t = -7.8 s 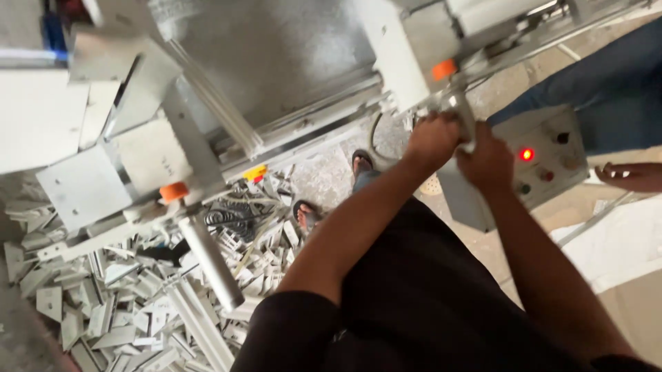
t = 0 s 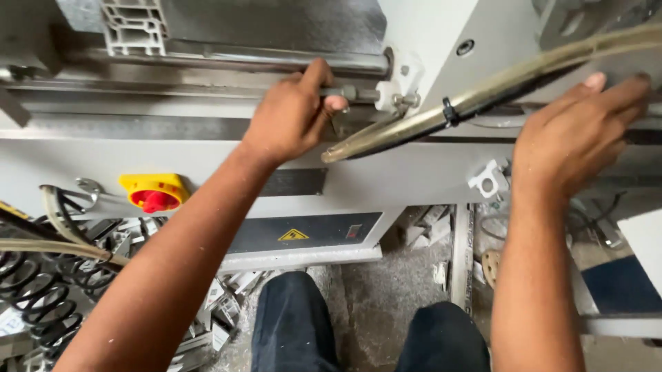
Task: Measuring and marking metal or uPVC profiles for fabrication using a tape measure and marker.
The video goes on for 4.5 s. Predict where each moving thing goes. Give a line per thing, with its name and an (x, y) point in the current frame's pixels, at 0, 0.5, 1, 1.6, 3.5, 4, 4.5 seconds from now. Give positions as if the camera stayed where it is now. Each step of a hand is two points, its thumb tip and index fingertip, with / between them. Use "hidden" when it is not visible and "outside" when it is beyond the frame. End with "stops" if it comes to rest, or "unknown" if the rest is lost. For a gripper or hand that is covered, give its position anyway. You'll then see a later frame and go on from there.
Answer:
grey sliding saw head carriage: (496, 62) (477, 62) (465, 62) (474, 48) (504, 29) (501, 29) (499, 21)

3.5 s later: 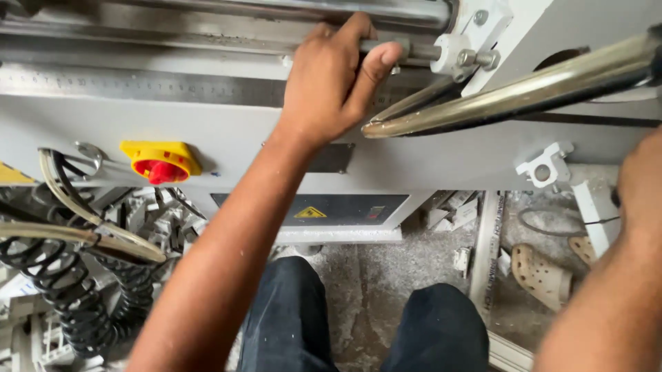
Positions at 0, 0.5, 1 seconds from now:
right hand: (648, 145)/(643, 136) (626, 128)/(620, 127) (642, 133)/(645, 120)

